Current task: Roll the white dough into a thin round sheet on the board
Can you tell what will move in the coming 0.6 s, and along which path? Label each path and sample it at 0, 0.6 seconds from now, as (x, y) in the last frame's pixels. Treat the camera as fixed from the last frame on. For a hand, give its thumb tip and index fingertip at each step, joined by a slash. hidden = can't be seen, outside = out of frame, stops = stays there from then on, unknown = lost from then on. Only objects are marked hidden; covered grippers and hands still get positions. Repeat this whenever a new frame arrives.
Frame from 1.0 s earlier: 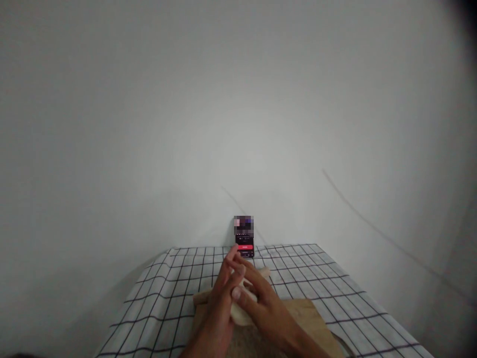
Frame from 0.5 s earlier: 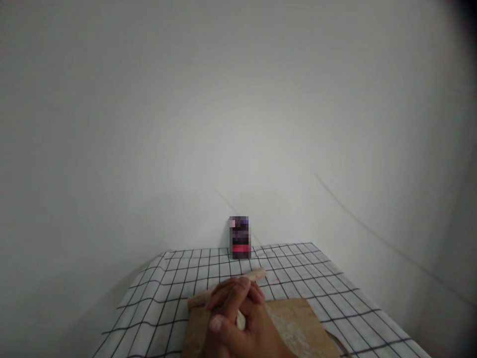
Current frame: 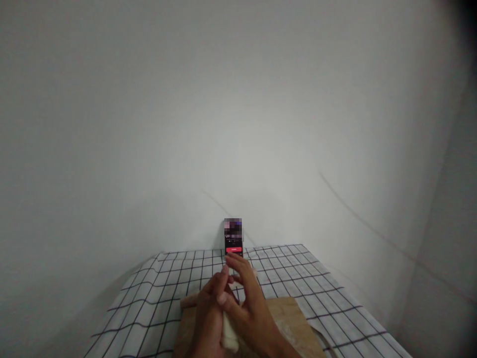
white dough ball: (229, 330) (227, 295)
right hand: (218, 296)/(225, 259) (214, 311)/(215, 278)

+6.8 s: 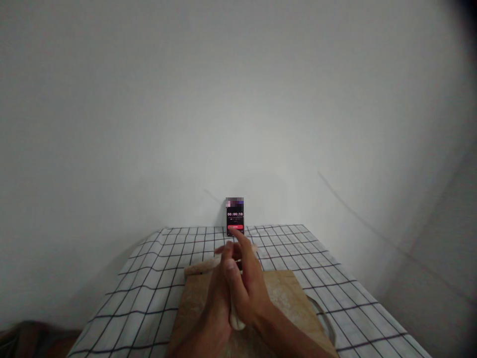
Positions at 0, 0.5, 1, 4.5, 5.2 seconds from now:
white dough ball: (236, 310) (235, 266) (240, 273) (239, 251) (231, 267)
right hand: (228, 262)/(230, 232) (229, 257)/(227, 237) (259, 243)/(235, 237) (259, 232)/(241, 233) (233, 253)/(228, 242)

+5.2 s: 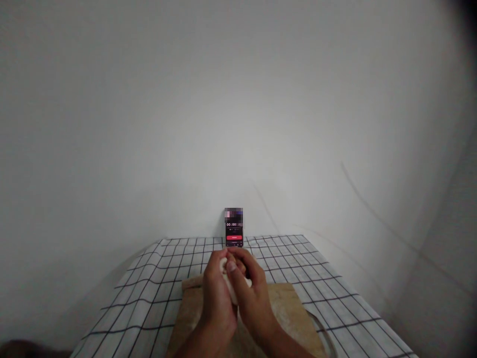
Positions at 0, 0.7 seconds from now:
white dough ball: (230, 278) (240, 279)
left hand: (228, 247)/(227, 266) (244, 247)/(247, 252)
right hand: (231, 264)/(227, 253) (251, 250)/(247, 242)

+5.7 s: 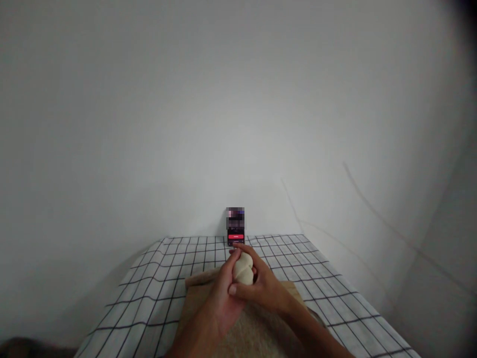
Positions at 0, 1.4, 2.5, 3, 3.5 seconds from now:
right hand: (231, 292)/(234, 248) (237, 264)/(233, 258) (246, 272)/(236, 249) stops

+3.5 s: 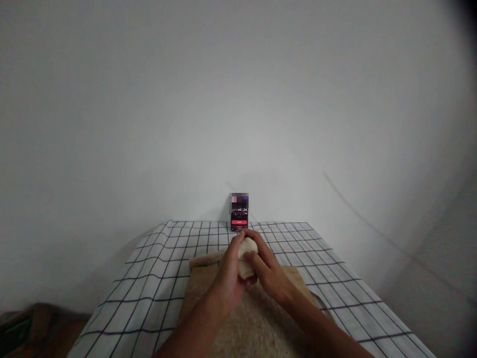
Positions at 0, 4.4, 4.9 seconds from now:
white dough ball: (247, 259) hidden (247, 278)
right hand: (249, 254)/(241, 233) (222, 267)/(235, 270) (242, 256)/(243, 228)

